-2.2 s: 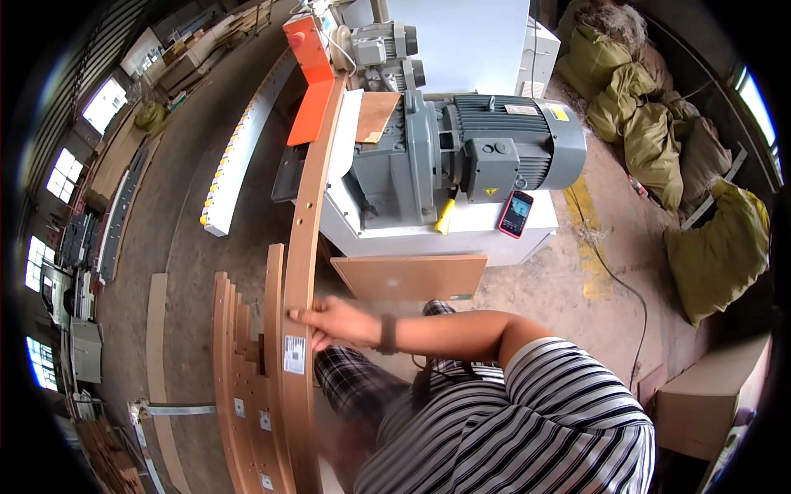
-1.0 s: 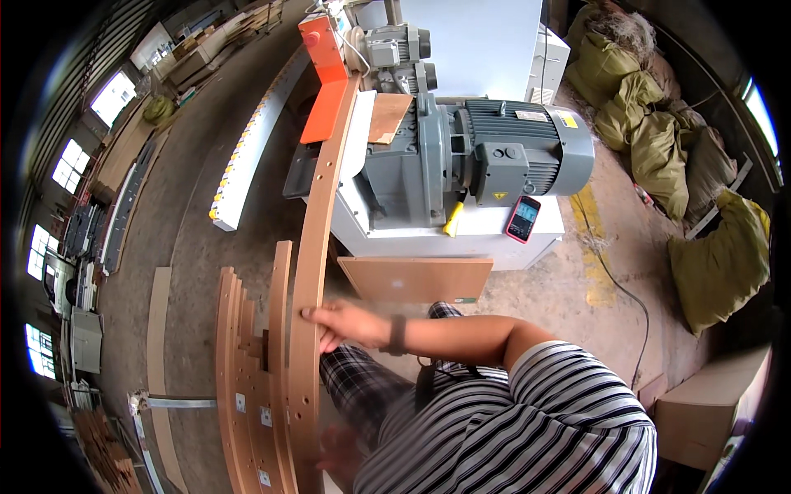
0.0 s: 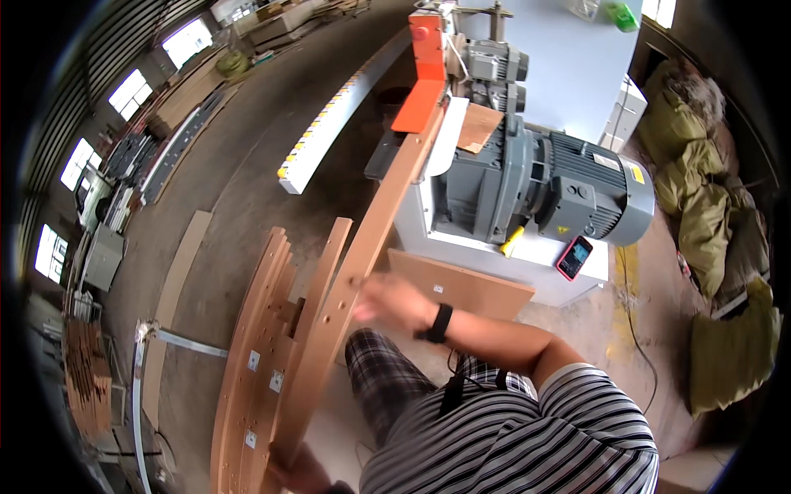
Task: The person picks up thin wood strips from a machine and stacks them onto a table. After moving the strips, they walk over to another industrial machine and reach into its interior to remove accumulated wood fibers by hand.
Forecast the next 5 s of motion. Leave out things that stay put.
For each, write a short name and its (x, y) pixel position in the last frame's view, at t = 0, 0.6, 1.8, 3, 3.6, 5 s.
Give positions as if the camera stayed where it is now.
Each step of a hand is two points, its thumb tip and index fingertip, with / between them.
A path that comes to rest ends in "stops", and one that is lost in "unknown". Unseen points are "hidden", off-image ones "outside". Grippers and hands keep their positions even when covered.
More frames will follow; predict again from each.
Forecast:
long drilled wood strip with label: (303, 389) (217, 442) (251, 390) (277, 394) stops
left hand: (279, 456)/(273, 439) (271, 449)/(266, 446) (263, 423)/(244, 425) (292, 418)/(267, 419) (290, 423)/(269, 423) (287, 421)/(269, 419)
right hand: (361, 277)/(354, 288) (350, 302)/(344, 308) (456, 325)/(460, 320) (457, 350)/(455, 339) (454, 352)/(453, 342) (435, 296)/(436, 296)

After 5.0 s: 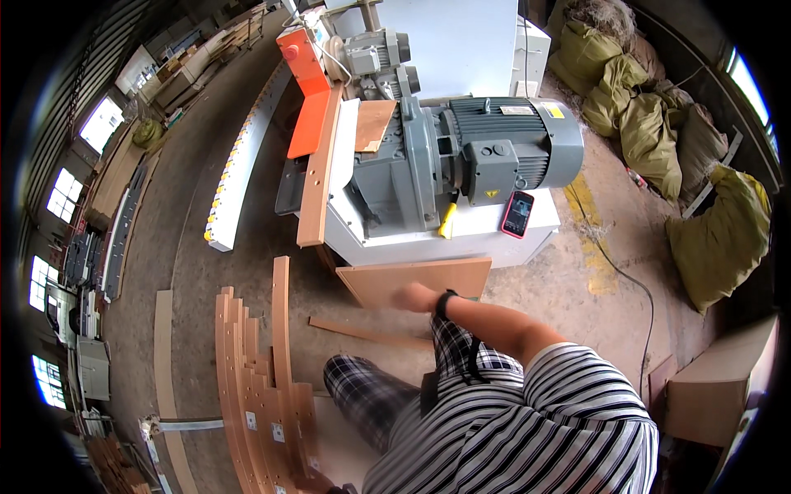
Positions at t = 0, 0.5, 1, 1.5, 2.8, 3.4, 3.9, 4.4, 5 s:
long drilled wood strip with label: (319, 154) (321, 177) (314, 203) (308, 241) (308, 277) (309, 290) (306, 312) (295, 343) (299, 395)
left hand: (308, 464)/(291, 467) (356, 440)/(338, 430) (377, 436)/(364, 422) (388, 436)/(369, 423) (325, 472)/(329, 437) (326, 468)/(326, 433) (327, 472)/(327, 435) (326, 476)/(302, 481) outside
right hand: (393, 301)/(394, 300) (314, 256)/(319, 265) (310, 271)/(313, 287) (313, 355)/(324, 369) (308, 317)/(314, 335) (310, 336)/(328, 355) (307, 347)/(328, 364) (305, 315)/(318, 330) (294, 322)/(290, 318)

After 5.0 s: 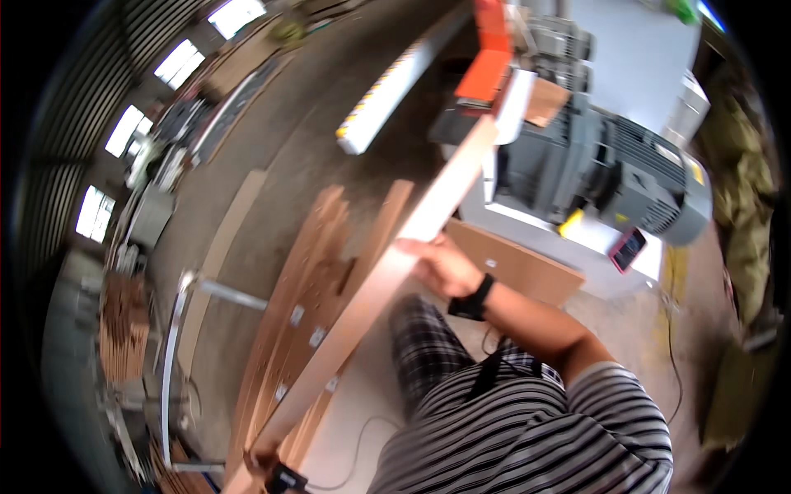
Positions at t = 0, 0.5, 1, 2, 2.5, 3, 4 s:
long drilled wood strip with label: (358, 315) (323, 353) (318, 361) (284, 353) (296, 321) (286, 322) (286, 322)
left hand: (247, 447)/(247, 441) (261, 424)/(257, 413) (267, 421)/(266, 413) (276, 386)/(282, 382) (292, 368)/(274, 368) (293, 384)/(281, 377) (319, 382)/(296, 385)
right hand: (403, 242)/(398, 237) (432, 192)/(430, 195) (420, 186)/(417, 185) (372, 257)/(365, 259) (479, 269)/(475, 275) (486, 322)/(488, 320) (498, 318)/(500, 315)

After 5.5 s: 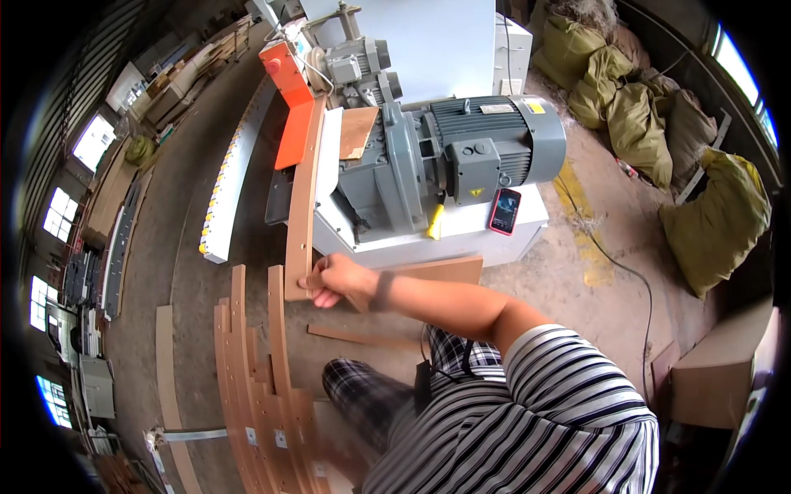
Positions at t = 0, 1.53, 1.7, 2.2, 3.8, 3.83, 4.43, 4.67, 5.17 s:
shorter wood strip with label: (304, 185) (295, 399) (301, 442) (294, 492) (273, 486) stops
shorter wood strip with label: hidden hidden hidden hidden (309, 129) (309, 129) (309, 129) (315, 168) (320, 202)
left hand: (347, 441)/(324, 435) (317, 491)/(309, 479) (310, 478)/(308, 469) outside (309, 463)/(287, 470) (310, 463)/(288, 470) (325, 454)/(308, 464) (334, 436)/(310, 439) (323, 400)/(316, 384)
right hand: (301, 274)/(311, 281) (306, 342)/(306, 345) (320, 388)/(319, 390) (371, 325)/(373, 331) (428, 340)/(430, 334) (429, 339)/(431, 333) (353, 268)/(358, 276) (311, 225)/(315, 238) (318, 310)/(323, 315)

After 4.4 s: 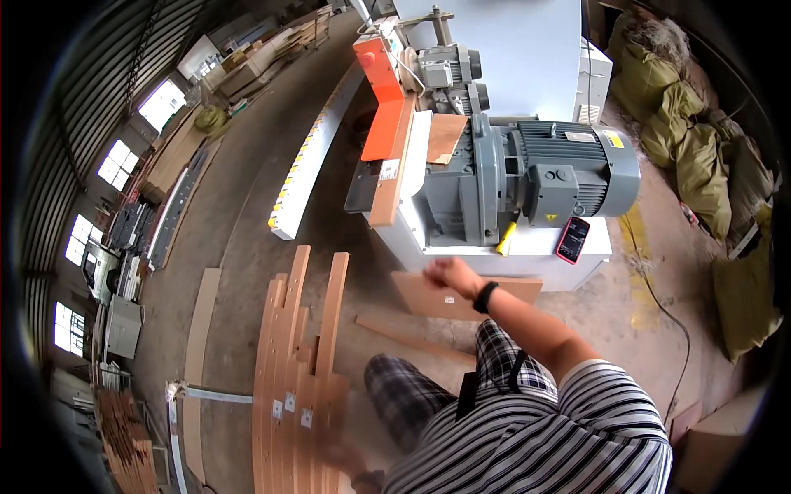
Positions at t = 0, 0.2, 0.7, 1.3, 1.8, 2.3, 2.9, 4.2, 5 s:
shorter wood strip with label: (394, 154) (417, 162) (403, 202) (369, 281) (335, 369) (302, 422) (293, 453) (301, 456) (301, 456)
left hand: (349, 433)/(329, 438) (366, 419)/(342, 415) (375, 382)/(372, 365) (372, 412)/(382, 403) (349, 484)/(345, 478) (347, 461)/(339, 458) (322, 474)/(331, 469) (321, 465)/(328, 461) (343, 445)/(340, 441)
right hand: (438, 265)/(440, 274) (411, 216)/(411, 228) (401, 296)/(403, 302) (403, 365)/(407, 369) (378, 349)/(379, 343) (382, 347)/(377, 346) (430, 328)/(428, 333) (440, 286)/(438, 292) (401, 217)/(404, 225)

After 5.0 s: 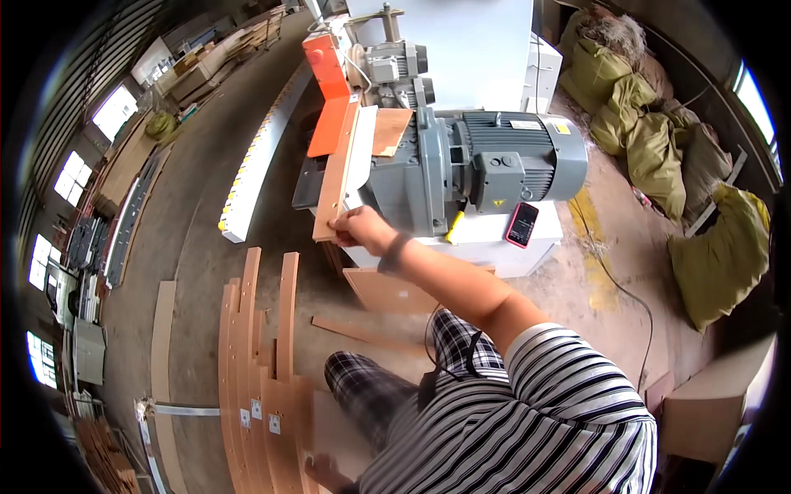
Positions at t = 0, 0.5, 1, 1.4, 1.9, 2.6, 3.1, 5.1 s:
shorter wood strip with label: (339, 167) (312, 310) (300, 431) (295, 483) hidden hidden hidden hidden
left hand: (313, 456)/(309, 454) (309, 410)/(312, 401) (317, 492)/(317, 487) outside (263, 441)/(258, 444) (479, 292)/(476, 294) (524, 266)/(524, 273) (557, 37)/(555, 39)
right hand: (333, 216)/(336, 224) (324, 360)/(328, 365) (294, 338)/(295, 343) (355, 325)/(355, 334) (504, 306)/(502, 309) (596, 422)/(595, 423) (656, 254)/(651, 259) (569, 54)/(571, 56)

